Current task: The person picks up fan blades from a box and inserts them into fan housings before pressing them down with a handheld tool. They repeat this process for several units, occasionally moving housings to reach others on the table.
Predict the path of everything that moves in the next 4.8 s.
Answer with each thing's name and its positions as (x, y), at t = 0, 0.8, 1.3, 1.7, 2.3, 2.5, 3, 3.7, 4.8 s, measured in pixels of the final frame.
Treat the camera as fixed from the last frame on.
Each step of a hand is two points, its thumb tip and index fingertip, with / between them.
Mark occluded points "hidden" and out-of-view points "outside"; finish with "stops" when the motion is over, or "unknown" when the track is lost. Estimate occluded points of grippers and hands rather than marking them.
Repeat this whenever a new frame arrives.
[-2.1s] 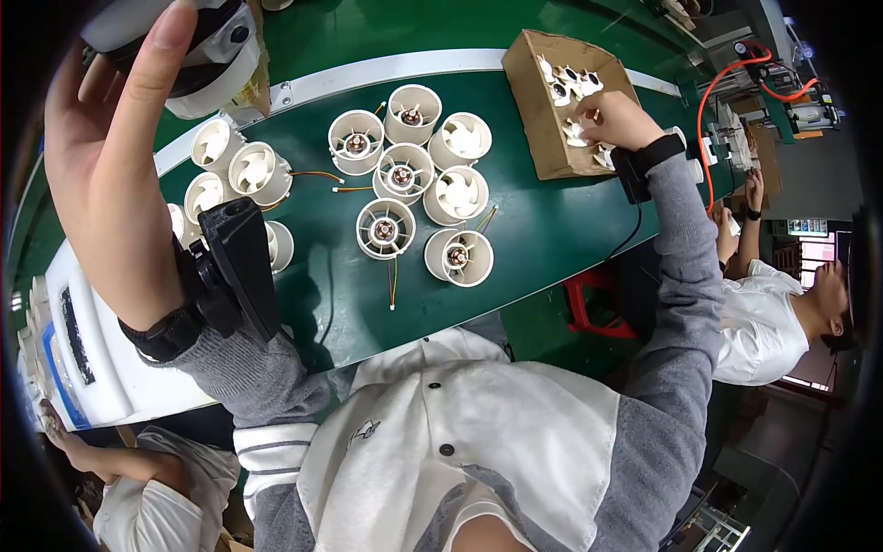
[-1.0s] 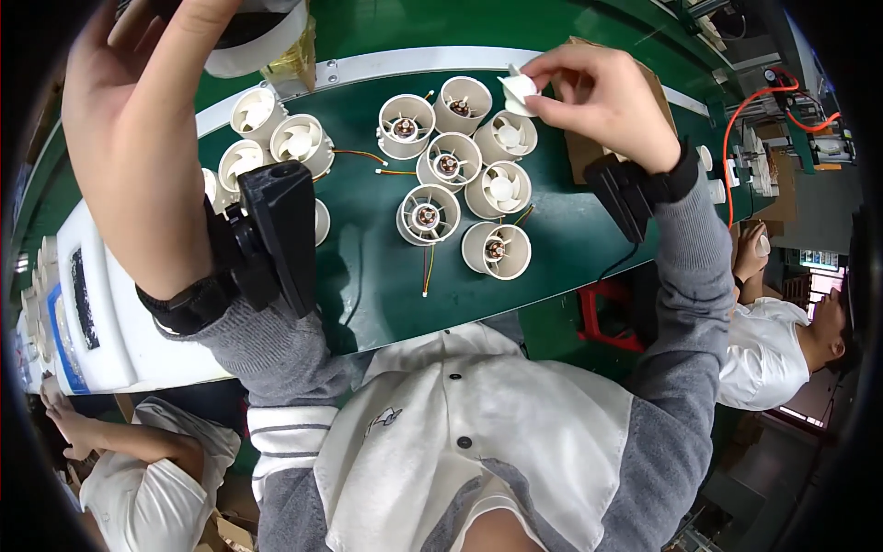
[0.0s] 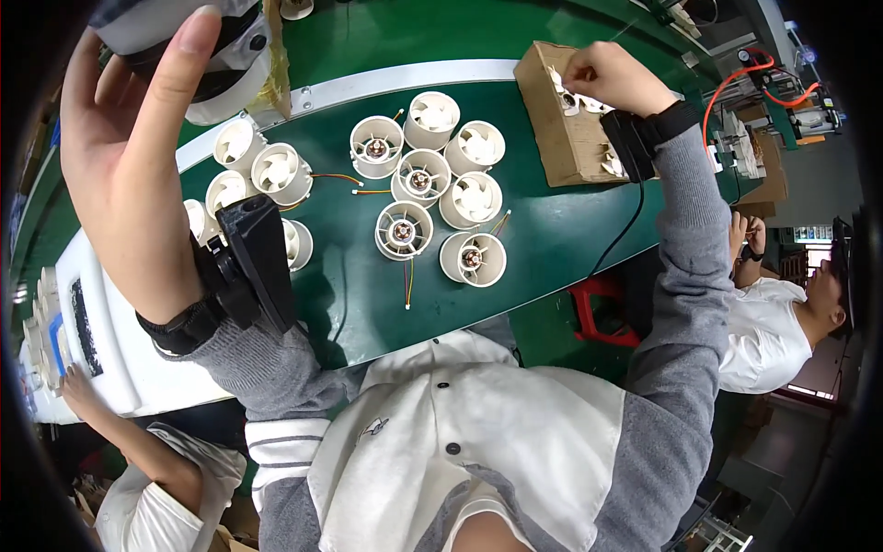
hanging grey press tool with black band: (193, 48) (187, 10) (169, 37) (184, 58) (260, 85) (259, 89) (238, 68) (192, 54) (213, 95)
white fan blade: hidden hidden (580, 125) (619, 118) (417, 175) (411, 174) (416, 167) stops
white fan blade: hidden hidden hidden hidden hidden hidden (580, 91) (648, 103) (355, 141)
left hand: (178, 67)/(144, 41) (183, 43)/(154, 18) (171, 56)/(136, 35) (140, 84)/(113, 74) (194, 70)/(153, 46) (190, 71)/(151, 47) (160, 47)/(129, 45) (167, 52)/(128, 48) (174, 80)/(142, 50)
right hand: (573, 89)/(571, 79) (590, 109)/(585, 93) (579, 132)/(569, 116) (561, 145)/(548, 112) (437, 170)/(423, 166) (438, 179)/(425, 175) (585, 92)/(585, 77) (657, 112)/(626, 79) (378, 136)/(359, 121)

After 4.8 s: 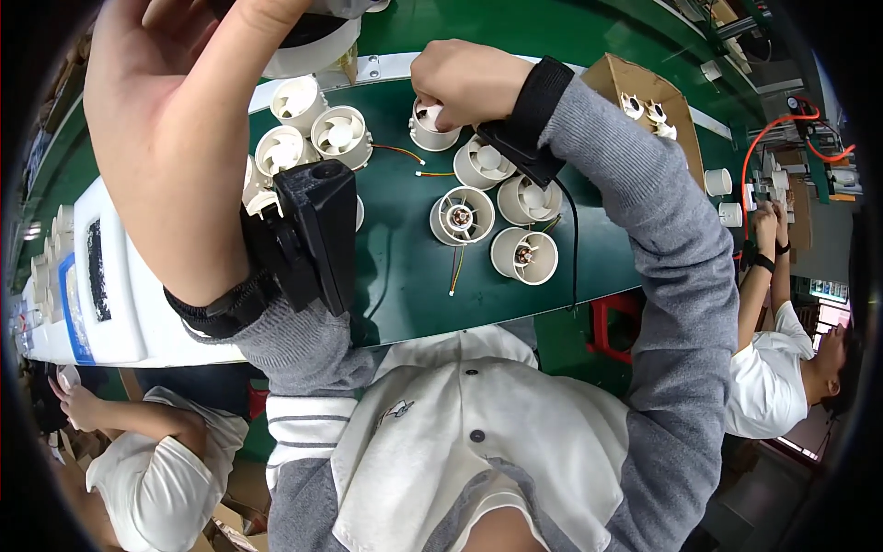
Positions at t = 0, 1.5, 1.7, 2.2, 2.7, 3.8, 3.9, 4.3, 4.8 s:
hanging grey press tool with black band: (310, 33) outside outside outside (334, 23) (356, 32) (349, 35) (354, 25) (306, 5)
white fan blade: hidden (639, 99) (636, 109) (648, 120) (543, 228) (456, 217) (452, 217) (461, 219) (466, 208)
right hand: (446, 116)/(429, 98) (638, 110)/(638, 100) (641, 118)/(640, 106) (650, 123)/(646, 106) (571, 234)/(527, 194) (478, 218)/(471, 209) (474, 215)/(469, 210) (481, 213)/(477, 210) (658, 118)/(661, 106)

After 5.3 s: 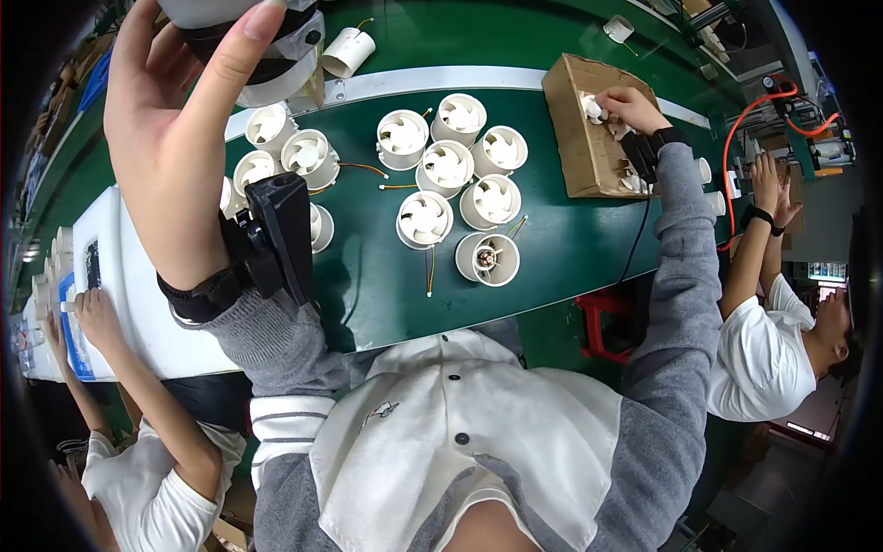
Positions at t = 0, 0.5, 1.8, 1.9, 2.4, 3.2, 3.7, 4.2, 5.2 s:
hanging grey press tool with black band: (255, 41) (226, 45) (269, 70) (271, 69) (379, 51) outside outside outside outside
white fan blade: (462, 113) (462, 113) (462, 113) (462, 113) (462, 113) (397, 147) (357, 121) (357, 121) (374, 47)
white fan blade: (447, 163) (447, 163) (447, 163) (447, 163) (447, 163) (400, 191) (306, 228) (281, 215) hidden
white fan blade: (402, 134) (402, 134) (402, 134) (402, 134) (402, 134) (356, 128) (315, 169) (308, 160) hidden
white fan blade: (424, 218) (424, 218) (424, 218) (424, 218) (424, 218) (386, 240) (269, 278) (251, 278) (251, 278)
white fan blade: (593, 108) (600, 123) (479, 255) (479, 254) (490, 261) (441, 291) (302, 324) (278, 323) (278, 323)
white round fan housing: (402, 139) (402, 139) (402, 139) (402, 139) (402, 139) (359, 136) (318, 174) (310, 166) hidden
white round fan housing: (459, 119) (459, 119) (459, 119) (459, 119) (459, 119) (398, 153) (356, 132) (356, 132) (374, 56)
white round fan housing: (499, 152) (499, 152) (499, 152) (499, 152) (499, 152) (447, 172) (352, 215) (335, 208) hidden
white round fan housing: (446, 168) (446, 168) (446, 168) (446, 168) (446, 168) (399, 197) (308, 234) (284, 221) hidden
white round fan housing: (491, 201) (491, 201) (491, 201) (491, 201) (491, 201) (446, 214) (348, 261) (317, 259) hidden
white round fan housing: (424, 221) (424, 221) (424, 221) (424, 221) (424, 221) (386, 246) (270, 283) (253, 280) (253, 280)
white round fan housing: (487, 258) (487, 258) (487, 258) (487, 258) (487, 258) (446, 274) (311, 314) (280, 322) (280, 322)
left hand: (247, 43)/outside (209, 48)/(170, 15) (290, 51)/(213, 4) (300, 57)/outside (414, 47)/outside (455, 285)/(453, 232) (353, 302)/(334, 263) (336, 303)/(304, 260) outside
right hand: (598, 109)/(595, 105) (600, 122)/(599, 106) (508, 272)/(499, 263) (508, 274)/(500, 264) (514, 284)/(500, 251) (462, 256)/(421, 169) (356, 299)/(324, 211) (383, 240)/(380, 160) (363, 95)/(358, 65)

